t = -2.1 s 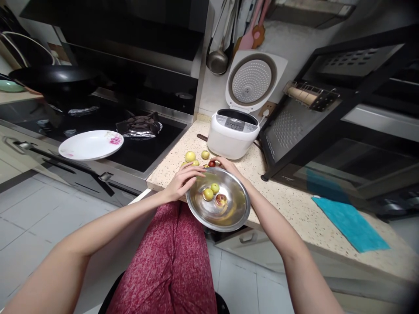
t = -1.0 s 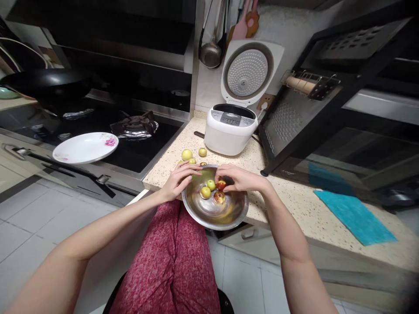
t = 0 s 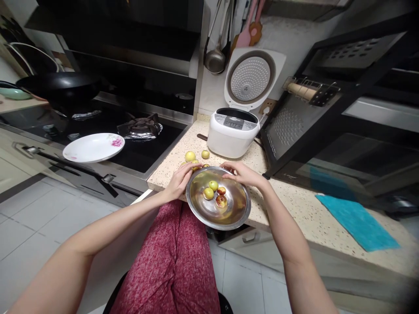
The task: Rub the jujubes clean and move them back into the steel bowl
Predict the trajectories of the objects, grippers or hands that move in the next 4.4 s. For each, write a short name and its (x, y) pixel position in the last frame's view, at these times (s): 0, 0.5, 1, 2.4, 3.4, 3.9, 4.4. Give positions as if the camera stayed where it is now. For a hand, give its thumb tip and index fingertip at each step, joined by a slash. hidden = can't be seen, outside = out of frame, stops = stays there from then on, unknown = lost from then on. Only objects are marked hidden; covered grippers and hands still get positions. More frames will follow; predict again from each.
steel bowl: (218, 199) (227, 197) (227, 197) (226, 197) (225, 197) (215, 201) (210, 206)
red and yellow mottled jujube: (221, 201) (228, 199) (228, 199) (228, 200) (227, 202) (216, 205) (212, 211)
small dark red jujube: (221, 190) (227, 188) (227, 188) hidden hidden (220, 195) (218, 201)
brownish green jujube: hidden (197, 169) (194, 168) (216, 189) (210, 199) (199, 200) (194, 203)
left hand: (192, 172)/(202, 166) (197, 177)/(206, 168) (195, 172)/(200, 165) (202, 210)/(212, 196) (202, 208)/(202, 202) (192, 191)/(187, 199) (186, 186)/(182, 200)
right hand: (220, 177)/(219, 174) (223, 172)/(216, 166) (219, 170)/(212, 170) (218, 197)/(212, 186) (214, 202)/(205, 194) (222, 161)/(217, 161) (209, 168)/(203, 161)

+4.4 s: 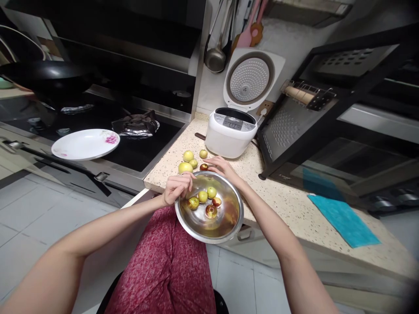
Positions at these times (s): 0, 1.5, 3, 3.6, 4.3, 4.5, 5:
red and yellow mottled jujube: (211, 211) (215, 204) (216, 207) (217, 207) (217, 207) stops
brownish green jujube: (193, 203) (197, 200) (202, 207) stops
reddish brown jujube: (204, 167) (212, 191) (208, 197) (209, 198) stops
dark red jujube with yellow tip: hidden (204, 166) (204, 166) (208, 166) (219, 182) (219, 184) (216, 190)
left hand: (185, 186)/(181, 200) (189, 186)/(186, 199) (188, 187)/(187, 200) (190, 187)/(191, 200) stops
right hand: (208, 168)/(201, 161) (215, 198)/(206, 192) (211, 166)/(205, 159) (207, 170)/(205, 165) (221, 188)/(214, 178) (220, 191)/(213, 182) (217, 193)/(211, 190)

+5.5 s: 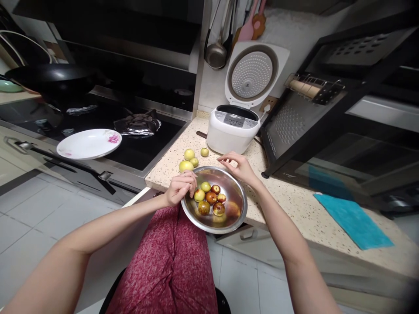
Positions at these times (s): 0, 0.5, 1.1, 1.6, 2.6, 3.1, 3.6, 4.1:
small dark red jujube: (221, 198) (220, 199) (221, 199) (219, 198) (222, 194) (224, 192) (223, 193) (221, 189)
yellow speckled jujube: (205, 152) (205, 152) (207, 152) (212, 171) (214, 209) stops
left hand: (190, 187)/(191, 200) (189, 187)/(191, 200) (190, 187)/(191, 200) (189, 186)/(190, 199) (190, 186)/(191, 199) (191, 186)/(193, 199) (189, 189)/(197, 192) (192, 223)/(201, 206)
right hand: (221, 162)/(217, 162) (199, 166)/(196, 152) (206, 157)/(203, 151) (214, 176)/(209, 166) (217, 218)/(211, 210) (218, 187)/(217, 186) (212, 162)/(211, 163) (196, 167)/(194, 160)

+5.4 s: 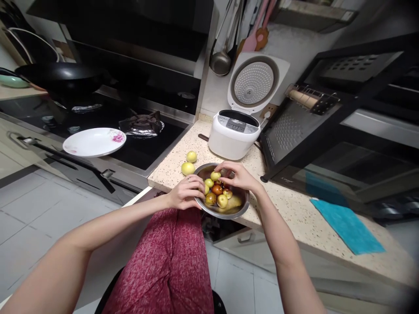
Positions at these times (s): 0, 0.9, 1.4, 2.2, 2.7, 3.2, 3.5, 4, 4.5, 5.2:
large yellow-green jujube: (188, 168) (190, 170) (190, 162) (213, 175) (218, 180) (220, 180) (221, 180) (227, 187) (227, 187) (226, 179)
pale yellow jujube: (191, 157) (191, 157) (191, 157) (191, 157) (193, 158) (188, 159) (191, 157) (212, 188) stops
left hand: (203, 210)/(206, 201) (194, 172)/(197, 166) (194, 167)/(194, 158) (201, 172)/(202, 159) (193, 167)/(198, 153) (191, 163)/(192, 157) (193, 162)/(195, 155) (213, 195)/(219, 185) stops
right hand: (217, 179)/(215, 174) (221, 168)/(218, 170) (219, 169)/(215, 166) (216, 183)/(210, 168) (222, 187)/(215, 175) (220, 190)/(215, 175) (220, 190)/(213, 174) (222, 178)/(217, 171) (222, 177)/(218, 171) (226, 189)/(219, 176)

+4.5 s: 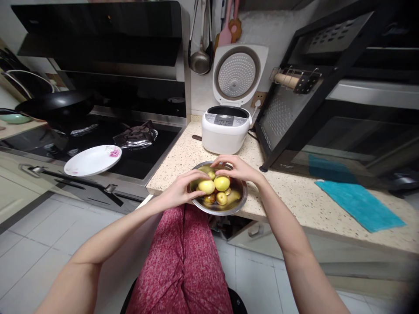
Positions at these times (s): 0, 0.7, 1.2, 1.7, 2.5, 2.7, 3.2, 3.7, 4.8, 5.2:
steel bowl: (219, 188) (219, 188) (219, 188) (219, 188) (219, 188) (219, 188) (216, 185) (216, 184) (213, 173) (204, 163)
yellow-green jujube: (200, 190) (200, 190) (200, 190) (200, 190) (200, 190) (200, 190) (199, 190) (199, 188) (199, 181) hidden
brownish green jujube: (208, 200) (208, 200) (208, 200) (208, 200) (208, 200) (208, 200) (207, 198) (208, 196) (209, 184) hidden
large yellow-green jujube: (222, 183) (220, 175) (220, 176) (221, 176) (220, 181) (218, 181) (216, 183) (215, 184) (207, 166) (199, 156)
pale yellow jujube: (206, 187) (208, 187) (209, 186) (209, 185) (209, 185) (209, 185) (209, 184) (208, 183) (206, 172) (195, 163)
left hand: (208, 194)/(211, 180) (208, 193)/(212, 183) (207, 192)/(213, 181) (201, 180)/(206, 172) (194, 179)/(203, 173) (194, 184)/(205, 177) (194, 184)/(204, 177) (187, 170)/(196, 165) (186, 169)/(195, 159) (180, 158)/(183, 150)
right hand: (215, 174)/(211, 169) (221, 186)/(213, 173) (220, 182)/(213, 171) (221, 185)/(212, 172) (222, 190)/(216, 177) (223, 189)/(219, 180) (231, 209)/(228, 202) (221, 211)/(216, 208) (229, 173)/(226, 173) (219, 158)/(217, 160)

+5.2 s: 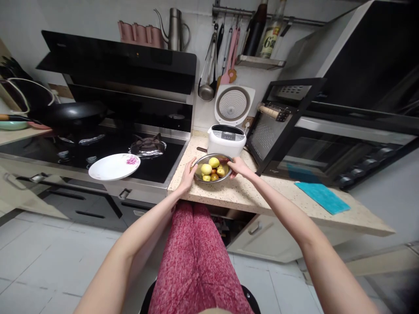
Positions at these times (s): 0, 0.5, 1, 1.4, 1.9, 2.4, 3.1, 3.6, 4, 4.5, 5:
steel bowl: (213, 169) (208, 162) (205, 159) (205, 156) (208, 157) (209, 156) (210, 155) (212, 155) (214, 155) (223, 160) (227, 184)
large yellow-green jujube: (214, 162) (201, 161) (199, 159) (198, 158) (196, 159) (193, 161) (192, 160) (187, 153) stops
pale yellow jujube: (206, 169) (196, 170) (194, 168) (192, 166) (191, 167) (192, 168) hidden hidden hidden hidden hidden
left hand: (197, 165)/(197, 158) (204, 171)/(196, 156) (203, 169)/(191, 153) (200, 167)/(190, 153) (196, 164)/(193, 155) (202, 168)/(192, 154) (200, 166)/(190, 154) (201, 168)/(194, 157) (201, 170)/(197, 160) (200, 172)/(199, 164) (198, 171)/(200, 165)
right hand: (227, 165)/(225, 167) (219, 154)/(219, 157) (217, 150)/(218, 154) (215, 146)/(215, 148) (216, 147)/(217, 147) (215, 146)/(216, 145) (213, 144)/(214, 143) (215, 143)/(215, 142) (217, 144)/(217, 143) (233, 150)/(233, 151) (239, 177)/(239, 179)

